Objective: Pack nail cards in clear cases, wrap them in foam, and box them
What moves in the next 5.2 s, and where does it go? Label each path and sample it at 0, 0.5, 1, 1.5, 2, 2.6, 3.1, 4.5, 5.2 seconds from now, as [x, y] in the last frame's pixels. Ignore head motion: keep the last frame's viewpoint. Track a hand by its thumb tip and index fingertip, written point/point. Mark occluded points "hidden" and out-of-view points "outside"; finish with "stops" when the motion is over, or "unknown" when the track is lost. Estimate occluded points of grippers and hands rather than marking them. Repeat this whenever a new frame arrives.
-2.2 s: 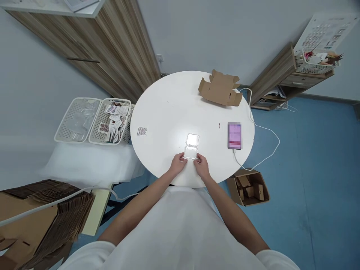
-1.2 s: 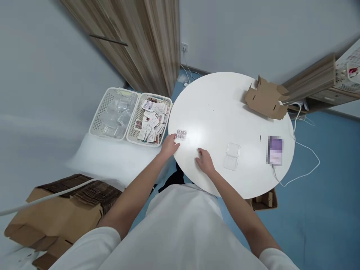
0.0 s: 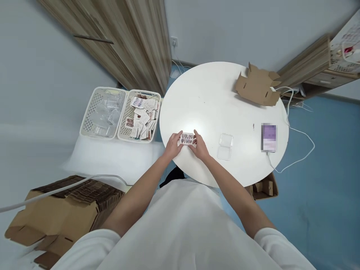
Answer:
clear plastic hinged case: [225, 149] [225, 149] [227, 145] [226, 148] [226, 150] [224, 155] [224, 155] [212, 157] [218, 155]
card of press-on nails: [188, 139] [228, 158] [230, 154] [228, 154] [228, 155] [225, 160] [224, 160] [211, 162] [217, 159]
left hand: [181, 144]/[182, 131] [219, 162]/[225, 150] [219, 160]/[221, 147] [218, 160]/[219, 152] [216, 162]/[217, 155] [211, 166]/[212, 158] [209, 167]/[208, 158] [157, 149]/[158, 143] [207, 160]/[207, 154]
right hand: [189, 146]/[194, 130] [228, 165]/[229, 152] [230, 161]/[230, 148] [228, 161]/[229, 147] [230, 163]/[228, 152] [224, 168]/[224, 156] [224, 168]/[225, 154] [176, 150]/[177, 141] [222, 161]/[223, 154]

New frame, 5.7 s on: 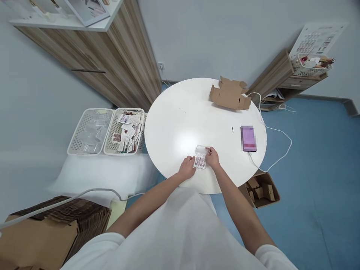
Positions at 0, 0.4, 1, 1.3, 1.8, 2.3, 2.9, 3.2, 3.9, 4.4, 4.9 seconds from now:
clear plastic hinged case: [200, 158] [200, 161] [198, 160] [180, 151] [153, 139] [152, 136] stops
card of press-on nails: [200, 162] [200, 163] [198, 161] [180, 152] hidden hidden hidden hidden [154, 135] stops
white foam sheet: [101, 175] [101, 175] [101, 175] [101, 175] [101, 175] [101, 175] [101, 175] [101, 175] [101, 175] [101, 176] [129, 161]
left hand: [195, 169]/[197, 160] [193, 166]/[192, 160] [193, 167]/[192, 160] [176, 157]/[175, 150] [154, 148]/[152, 141] [155, 148]/[148, 138] [155, 151]/[147, 139] [151, 157]/[146, 143] [130, 179]/[125, 172] [124, 179]/[115, 177] [139, 166]/[130, 169]
right hand: [207, 156]/[206, 149] [206, 171]/[206, 161] [201, 168]/[206, 158] [185, 159]/[189, 150] [158, 146]/[161, 139] [155, 146]/[160, 136] [154, 150]/[161, 136] [153, 151]/[161, 136] [133, 166]/[137, 156] [122, 165]/[118, 164] [169, 147]/[167, 144]

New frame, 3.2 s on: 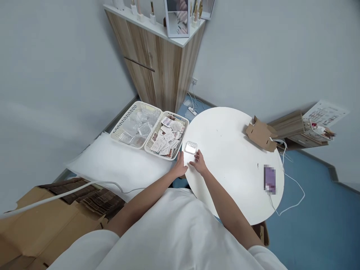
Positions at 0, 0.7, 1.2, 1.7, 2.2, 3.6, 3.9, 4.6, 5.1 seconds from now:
white foam sheet: [123, 167] [123, 167] [125, 169] [164, 165] [217, 182] [225, 171] [227, 171] stops
left hand: [187, 167]/[183, 152] [158, 182]/[154, 174] [154, 181]/[145, 176] [180, 175]/[165, 174] [234, 183]/[226, 168] [223, 193]/[228, 176] [221, 200]/[223, 186] [219, 200]/[219, 186] [196, 166]/[191, 155]
right hand: [190, 162]/[198, 150] [167, 170]/[170, 161] [165, 168]/[159, 166] [222, 168]/[218, 164] [249, 201]/[247, 198] [233, 202]/[233, 190] [234, 197]/[235, 185] [235, 200]/[235, 189] [219, 178]/[218, 170]

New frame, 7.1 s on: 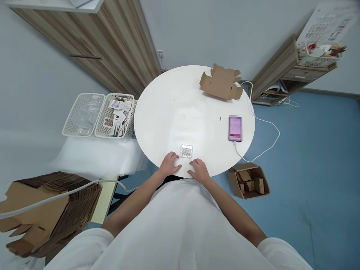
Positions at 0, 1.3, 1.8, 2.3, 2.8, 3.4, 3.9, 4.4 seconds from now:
white foam sheet: [187, 138] [186, 142] [186, 140] [186, 140] [186, 146] [187, 141] [188, 142] [186, 145]
left hand: [180, 165]/[181, 158] [170, 158]/[172, 159] [173, 159]/[180, 157] [179, 164]/[182, 159] [180, 164]/[180, 161] [181, 150]/[182, 148] [179, 150]/[180, 144] [178, 162]/[181, 153]
right hand: [190, 171]/[189, 164] [197, 160]/[196, 163] [194, 160]/[191, 157] [186, 164]/[187, 159] [186, 164]/[187, 161] [188, 149]/[189, 147] [197, 149]/[196, 146] [187, 164]/[188, 156]

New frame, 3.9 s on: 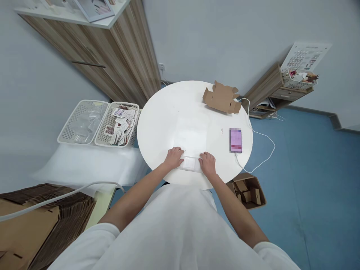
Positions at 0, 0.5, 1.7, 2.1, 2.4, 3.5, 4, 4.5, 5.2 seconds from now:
white foam sheet: [190, 152] [189, 156] [187, 160] [186, 163] [185, 158] [179, 156] [178, 155] [180, 156] [185, 155]
left hand: [183, 161]/[184, 154] [182, 173]/[185, 164] [182, 174]/[187, 163] [181, 176]/[183, 172] [179, 161]/[178, 157] [181, 175]/[186, 163] [175, 171]/[166, 160] [174, 163]/[171, 162] [180, 180]/[187, 170]
right hand: [201, 159]/[199, 156] [191, 175]/[191, 167] [190, 174]/[191, 164] [188, 178]/[188, 174] [192, 163]/[193, 159] [189, 163]/[185, 161] [187, 168]/[187, 157] [186, 169]/[187, 157] [189, 161]/[188, 156]

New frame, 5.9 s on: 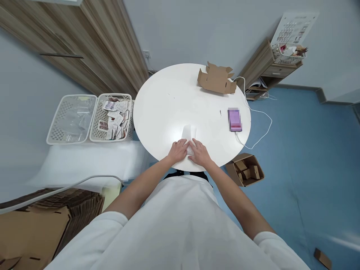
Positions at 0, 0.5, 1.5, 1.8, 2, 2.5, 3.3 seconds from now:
white foam sheet: [189, 140] [187, 153] [188, 149] [188, 148] [186, 148] [167, 136] [144, 119]
left hand: [186, 151]/[190, 144] [185, 170]/[189, 155] [181, 149]/[178, 147] [183, 150]/[181, 148] [182, 151]/[176, 150] [162, 142]/[161, 139] [144, 131]/[142, 125]
right hand: [189, 156]/[190, 142] [189, 167]/[186, 154] [196, 148]/[199, 142] [193, 153]/[193, 146] [194, 152]/[193, 146] [173, 140]/[173, 138] [149, 128]/[151, 120]

